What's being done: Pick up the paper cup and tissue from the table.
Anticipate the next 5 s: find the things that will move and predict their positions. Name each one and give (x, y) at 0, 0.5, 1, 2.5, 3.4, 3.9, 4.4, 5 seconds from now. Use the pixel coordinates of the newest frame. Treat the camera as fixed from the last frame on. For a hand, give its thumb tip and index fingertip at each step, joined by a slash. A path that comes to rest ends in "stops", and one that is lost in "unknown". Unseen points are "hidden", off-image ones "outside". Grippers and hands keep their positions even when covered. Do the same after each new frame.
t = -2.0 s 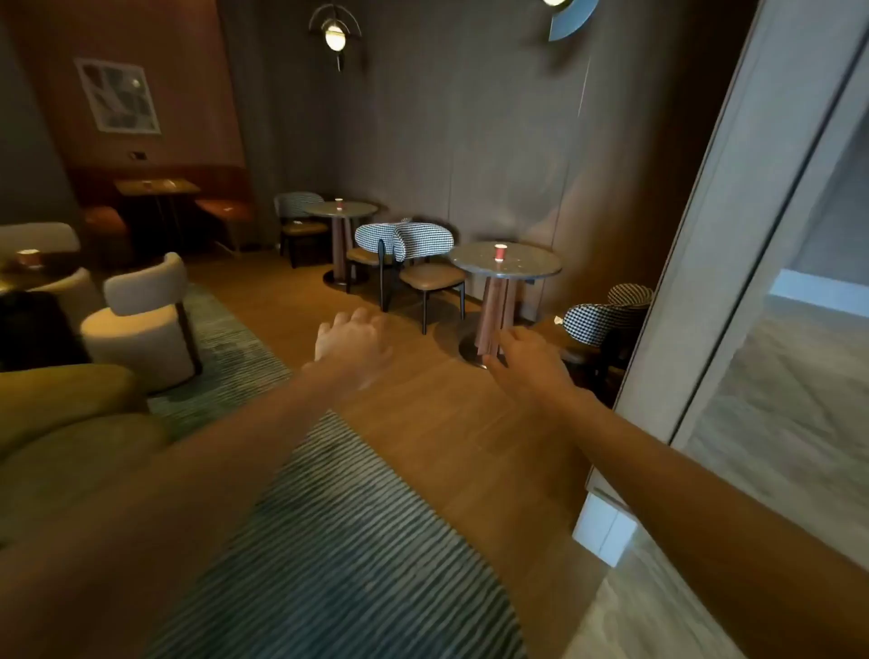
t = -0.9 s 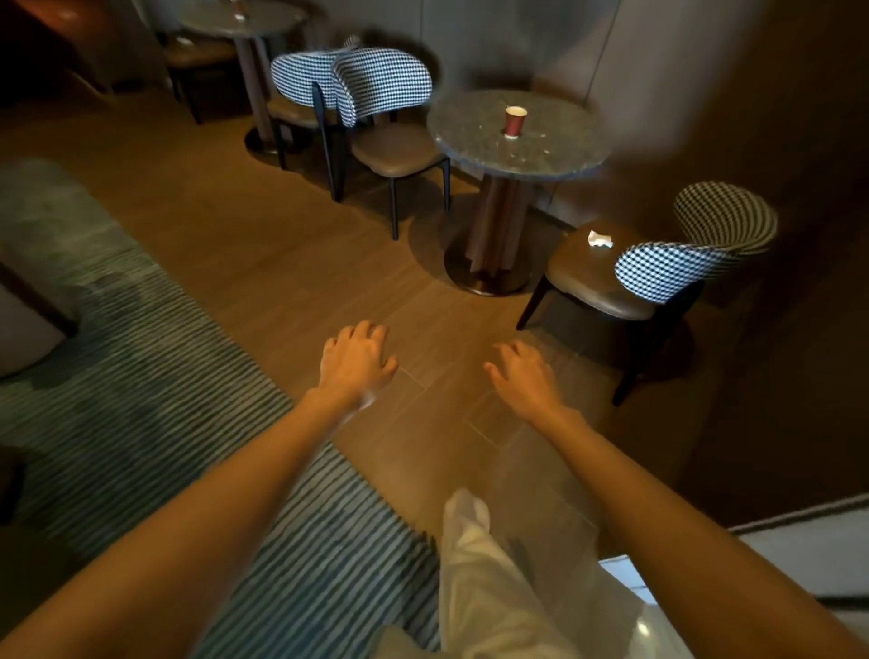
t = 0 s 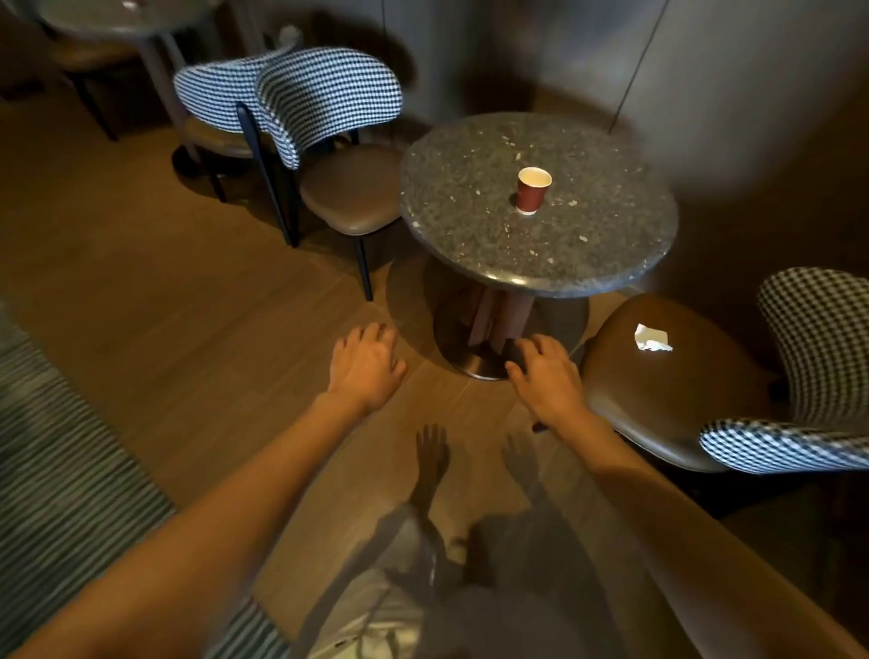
red paper cup: (532, 190) (532, 190) (532, 190) (771, 361) (689, 369) (764, 351) (793, 550) outside
crumpled white tissue: (652, 338) (652, 338) (652, 338) (652, 338) (663, 344) (721, 315) (804, 455) outside
left hand: (405, 358)/(394, 326) (445, 236)/(441, 215) (476, 189)/(471, 175) (699, 328)/(709, 316) (654, 348)/(662, 340) (718, 324)/(717, 322) (779, 468)/(807, 472) outside
right hand: (510, 361)/(521, 337) (524, 242)/(530, 226) (518, 198)/(554, 185) (746, 355)/(788, 371) (673, 366)/(701, 374) (736, 342)/(779, 359) (754, 510)/(813, 574) outside

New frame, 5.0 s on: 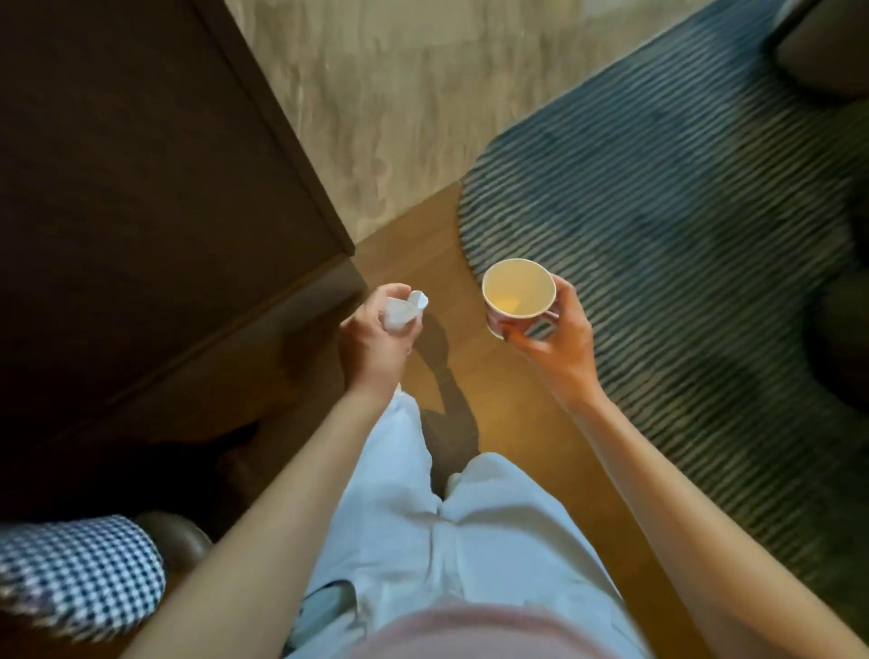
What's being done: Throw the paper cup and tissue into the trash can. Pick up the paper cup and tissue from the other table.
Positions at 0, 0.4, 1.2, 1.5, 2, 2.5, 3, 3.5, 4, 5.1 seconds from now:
red paper cup: (517, 295) (581, 104) outside outside outside outside outside outside outside hidden
crumpled white tissue: (403, 310) (476, 83) outside outside outside outside outside outside outside hidden
left hand: (422, 311)/(410, 294) (500, 81)/(486, 76) outside outside outside outside outside outside outside outside
right hand: (496, 325)/(535, 280) (553, 122)/(606, 95) outside outside outside outside outside outside outside outside

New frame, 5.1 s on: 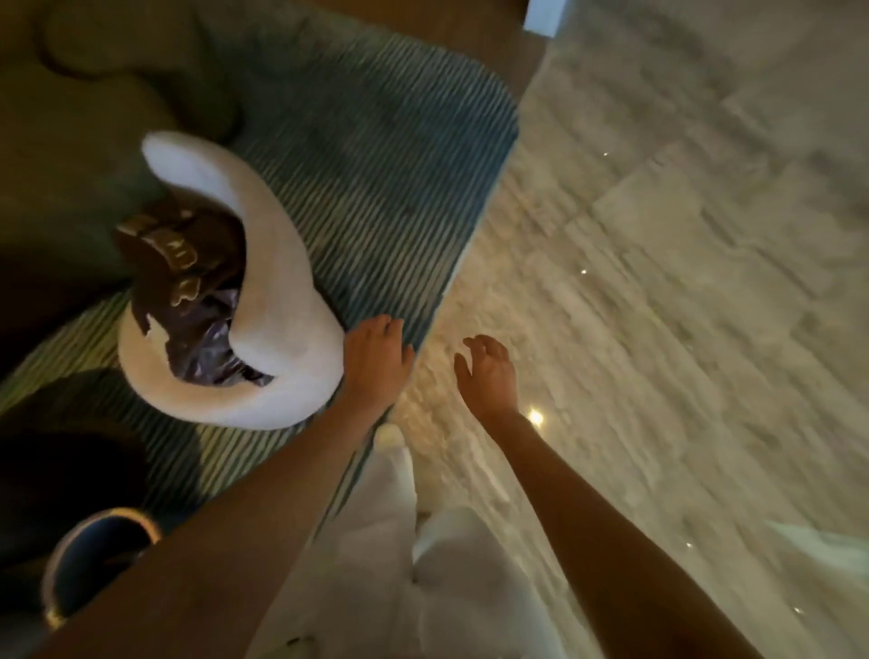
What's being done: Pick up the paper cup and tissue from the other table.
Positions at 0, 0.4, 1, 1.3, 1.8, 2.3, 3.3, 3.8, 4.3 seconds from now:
left hand: (408, 343)/(397, 322) (458, 138)/(448, 129) outside outside outside outside outside outside outside
right hand: (460, 356)/(467, 340) (508, 152)/(518, 144) outside outside outside outside outside outside outside

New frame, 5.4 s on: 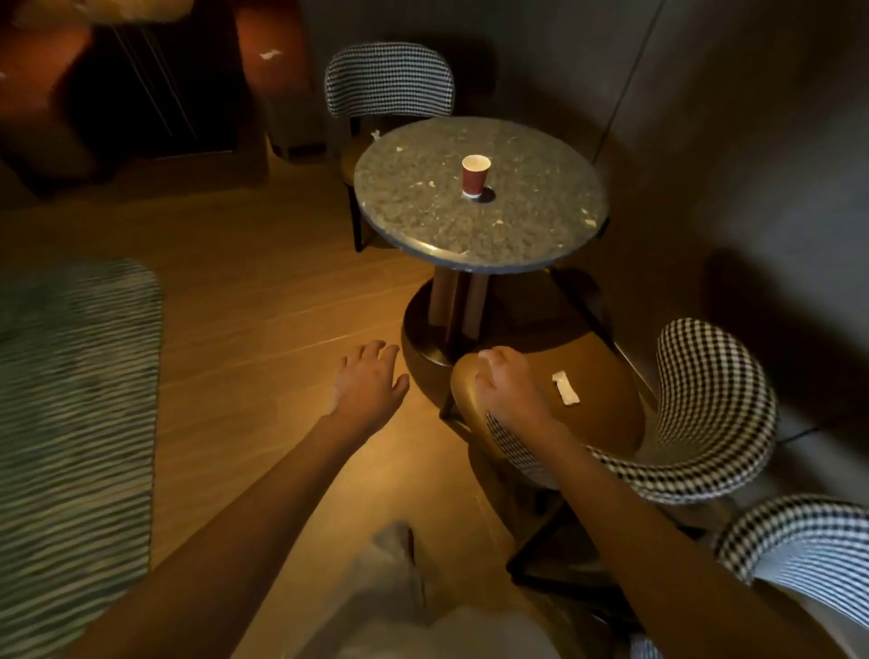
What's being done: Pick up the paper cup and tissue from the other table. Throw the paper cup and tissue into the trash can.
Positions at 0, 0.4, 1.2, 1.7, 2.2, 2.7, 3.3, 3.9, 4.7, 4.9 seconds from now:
red paper cup: (475, 175) (475, 175) (475, 175) (483, 169) (551, 233) (591, 364) (580, 396) (508, 368) outside outside
folded white tissue: (565, 389) (565, 389) (565, 389) (565, 389) (565, 389) (565, 389) (561, 396) (538, 326) outside outside
left hand: (407, 370)/(395, 342) (409, 263)/(404, 248) (430, 172)/(433, 163) (435, 170)/(443, 165) (515, 212)/(527, 210) (564, 350)/(578, 349) (557, 390)/(568, 391) (530, 322)/(543, 323) outside outside
right hand: (477, 367)/(480, 350) (468, 270)/(474, 262) (455, 185)/(494, 184) (469, 167)/(497, 174) (528, 231)/(564, 236) (572, 356)/(605, 365) (567, 383)/(585, 401) (500, 346)/(518, 380) outside outside

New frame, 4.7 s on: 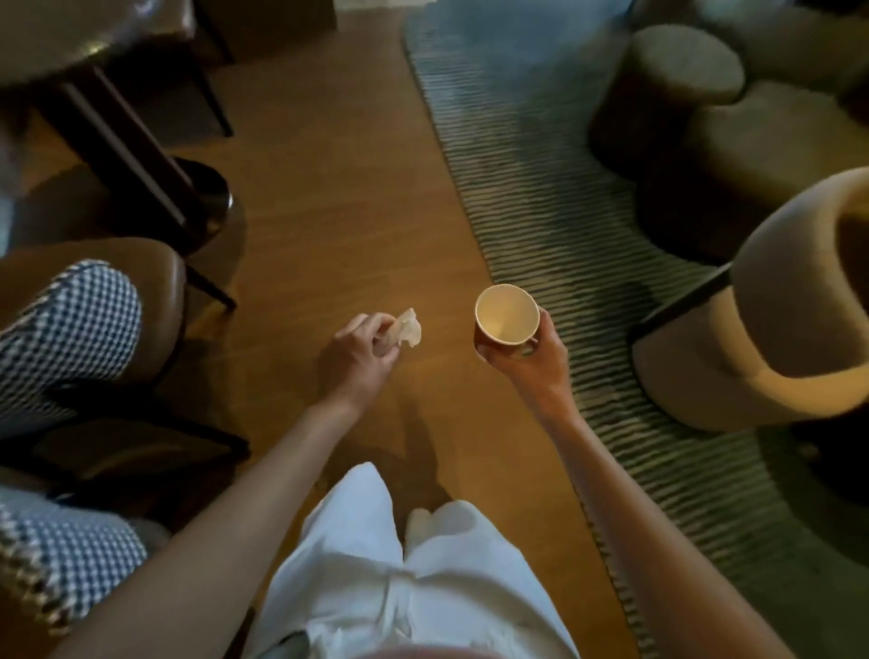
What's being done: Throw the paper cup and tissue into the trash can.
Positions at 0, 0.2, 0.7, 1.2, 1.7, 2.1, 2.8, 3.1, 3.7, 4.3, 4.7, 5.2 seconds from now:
red paper cup: (506, 319) (514, 247) (528, 81) outside outside outside outside outside outside outside outside outside
folded white tissue: (405, 329) (430, 253) (473, 68) outside outside outside outside outside outside outside outside outside
left hand: (398, 345)/(396, 330) (424, 268)/(423, 254) (467, 78)/(470, 68) outside outside outside outside outside outside outside outside outside
right hand: (477, 349)/(512, 302) (486, 269)/(521, 234) (503, 91)/(537, 74) outside outside outside outside outside outside outside outside outside

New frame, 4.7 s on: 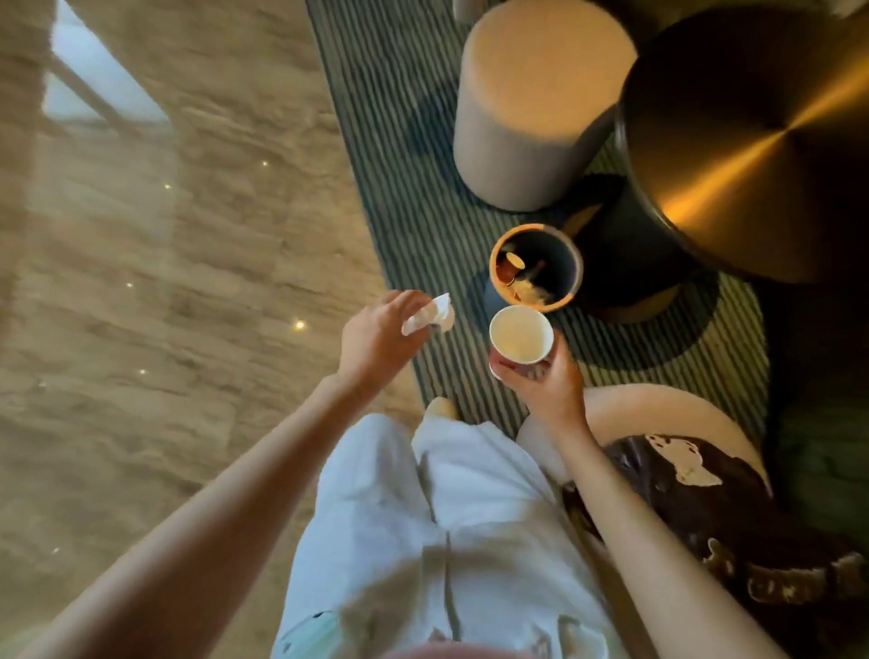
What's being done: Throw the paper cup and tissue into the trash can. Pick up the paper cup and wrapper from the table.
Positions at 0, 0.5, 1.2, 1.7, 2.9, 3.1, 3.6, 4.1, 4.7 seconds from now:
red paper cup: (520, 338) (564, 252) (554, 255) (554, 222) hidden hidden hidden hidden hidden
folded white tissue: (430, 315) (516, 225) hidden hidden hidden hidden hidden hidden hidden
left hand: (424, 332)/(427, 307) (505, 226)/(516, 219) (523, 240)/(531, 225) (533, 204)/(544, 191) outside outside unknown
right hand: (493, 367)/(529, 329) (535, 258)/(580, 246) (533, 253)/(565, 255) (557, 237)/(577, 237) outside outside unknown

